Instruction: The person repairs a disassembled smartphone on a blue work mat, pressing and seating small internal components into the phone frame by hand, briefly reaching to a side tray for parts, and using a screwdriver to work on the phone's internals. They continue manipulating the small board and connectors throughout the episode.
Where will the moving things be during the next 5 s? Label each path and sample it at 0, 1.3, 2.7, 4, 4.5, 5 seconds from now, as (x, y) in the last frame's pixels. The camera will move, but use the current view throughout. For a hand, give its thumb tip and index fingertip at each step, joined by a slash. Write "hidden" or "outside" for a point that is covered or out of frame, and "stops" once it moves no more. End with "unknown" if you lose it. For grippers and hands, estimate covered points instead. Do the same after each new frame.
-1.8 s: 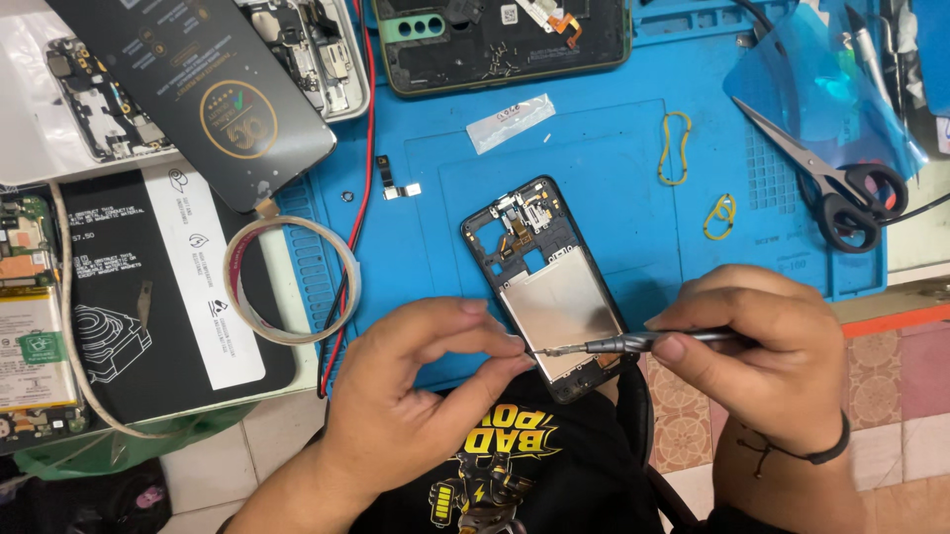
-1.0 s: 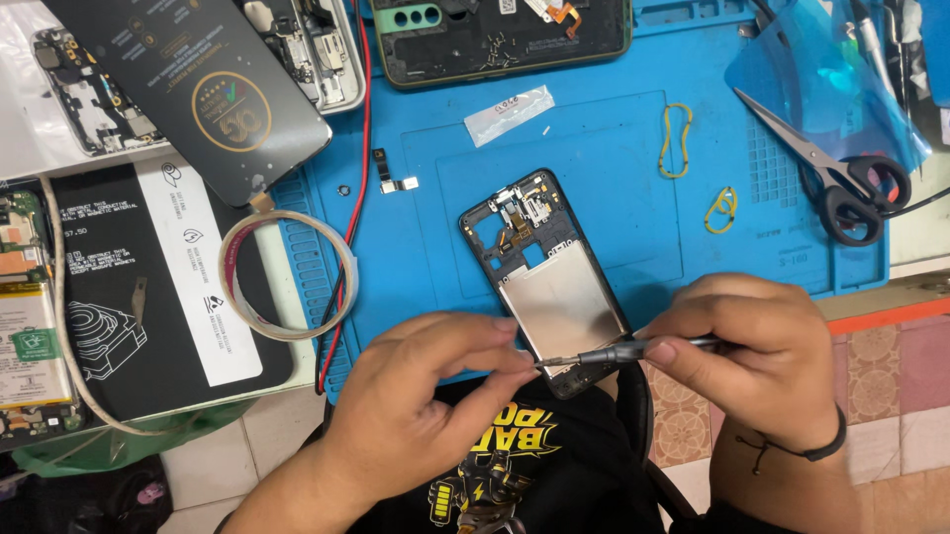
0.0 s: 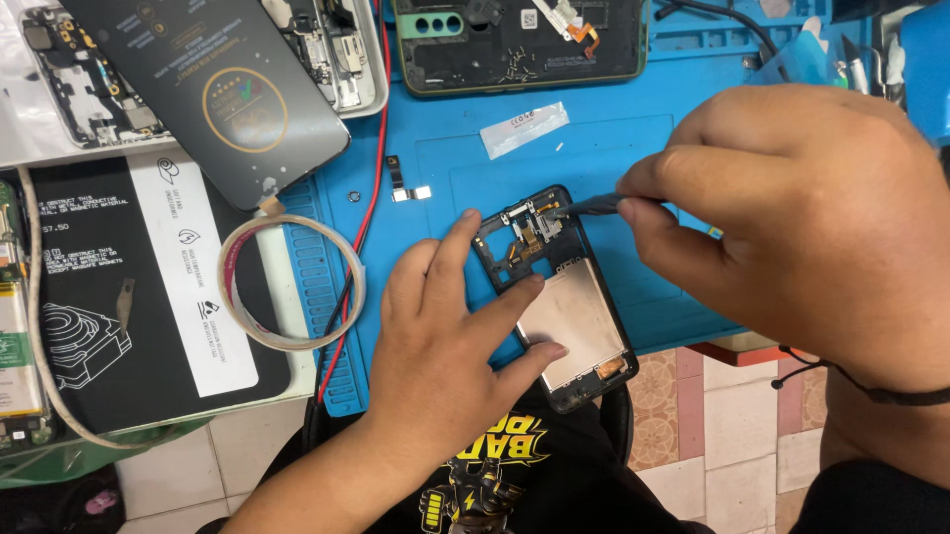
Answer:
precision screwdriver: (609, 205) (568, 209) (571, 204) (566, 207) (607, 197) (648, 188)
left hand: (556, 354)/(536, 283) (562, 359)/(541, 287) (541, 289)/(528, 171) (537, 289)/(536, 193) (537, 291)/(526, 183) (540, 291)/(525, 179)
right hand: (641, 211)/(647, 190) (613, 218)/(655, 196) (642, 223)/(629, 191) (660, 233)/(625, 193) (671, 238)/(617, 192) (607, 220)/(618, 183)

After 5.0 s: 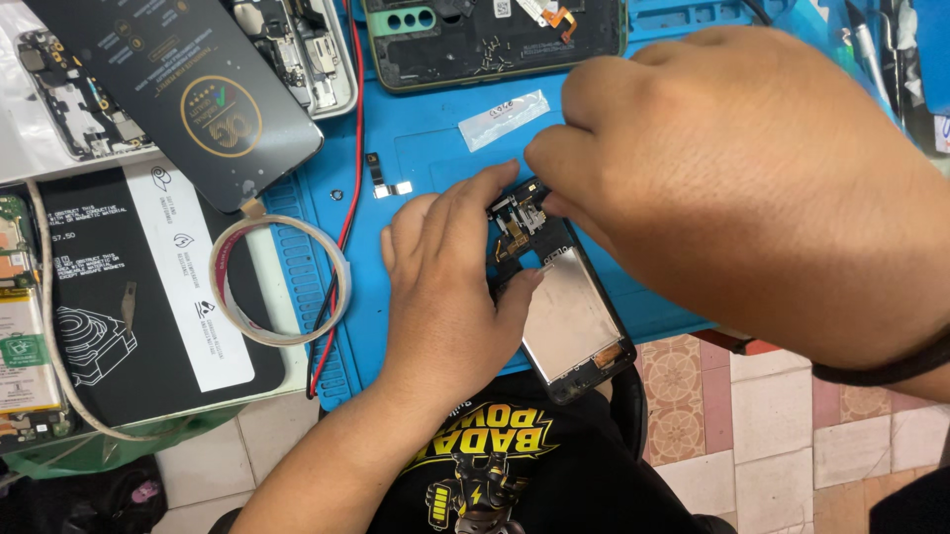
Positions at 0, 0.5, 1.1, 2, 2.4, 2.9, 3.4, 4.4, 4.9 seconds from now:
precision screwdriver: (627, 172) (672, 160) (560, 139) stops
left hand: (534, 282)/(509, 170) (533, 284)/(512, 175) (538, 286)/(513, 178) (546, 283)/(522, 179) (543, 284)/(521, 178) (542, 284)/(519, 177) (543, 287)/(521, 205) (541, 283)/(516, 207) (530, 257)/(518, 196)
right hand: (590, 207)/(599, 168) (704, 160)/(701, 133) (604, 258)/(609, 223) (555, 245)/(548, 222) (555, 246)/(550, 225) (554, 246)/(552, 217) (572, 248)/(582, 212) (564, 244)/(543, 221) (565, 248)/(550, 222)

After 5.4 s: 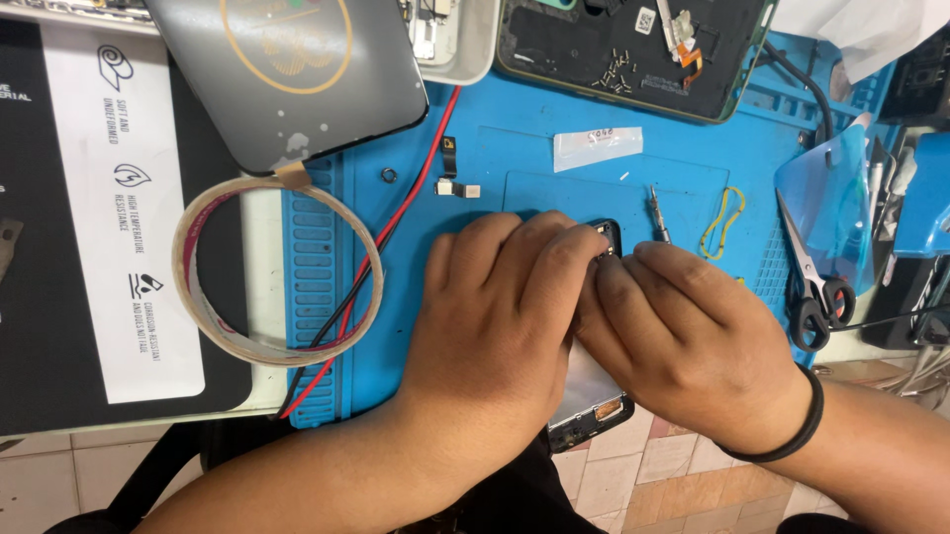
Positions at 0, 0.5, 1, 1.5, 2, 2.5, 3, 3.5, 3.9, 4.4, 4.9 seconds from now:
precision screwdriver: (659, 223) (659, 223) (659, 223) (710, 267) (746, 380) (682, 423) (621, 441) (688, 449) (728, 333) (685, 318) (677, 312)
left hand: (567, 298)/(590, 235) (568, 297)/(592, 237) (568, 331)/(596, 231) (580, 335)/(578, 243) (652, 393)/(664, 337) (584, 429)/(612, 402) (551, 451)/(553, 431) (551, 448)/(539, 318) (551, 351)/(515, 203) (542, 337)/(530, 210) (544, 337)/(531, 213)
right hand: (615, 299)/(581, 261) (607, 298)/(587, 265) (681, 276)/(703, 250) (688, 281)/(709, 266) (707, 371)/(742, 342) (666, 426)/(667, 391) (603, 437)/(602, 411) (658, 444)/(654, 405) (723, 357)/(731, 319) (698, 325)/(712, 308) (693, 322)/(701, 309)

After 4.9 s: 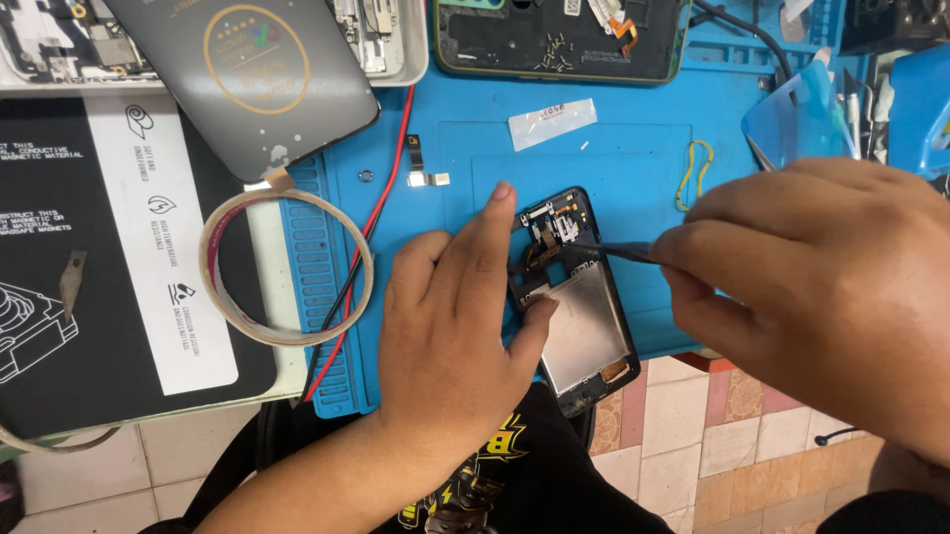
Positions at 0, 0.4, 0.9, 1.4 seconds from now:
precision screwdriver: (635, 252) (616, 242) (618, 241) (599, 243)
right hand: (674, 271)/(677, 255) (656, 266)/(661, 225) (649, 265)/(633, 199) (650, 264)/(636, 216)

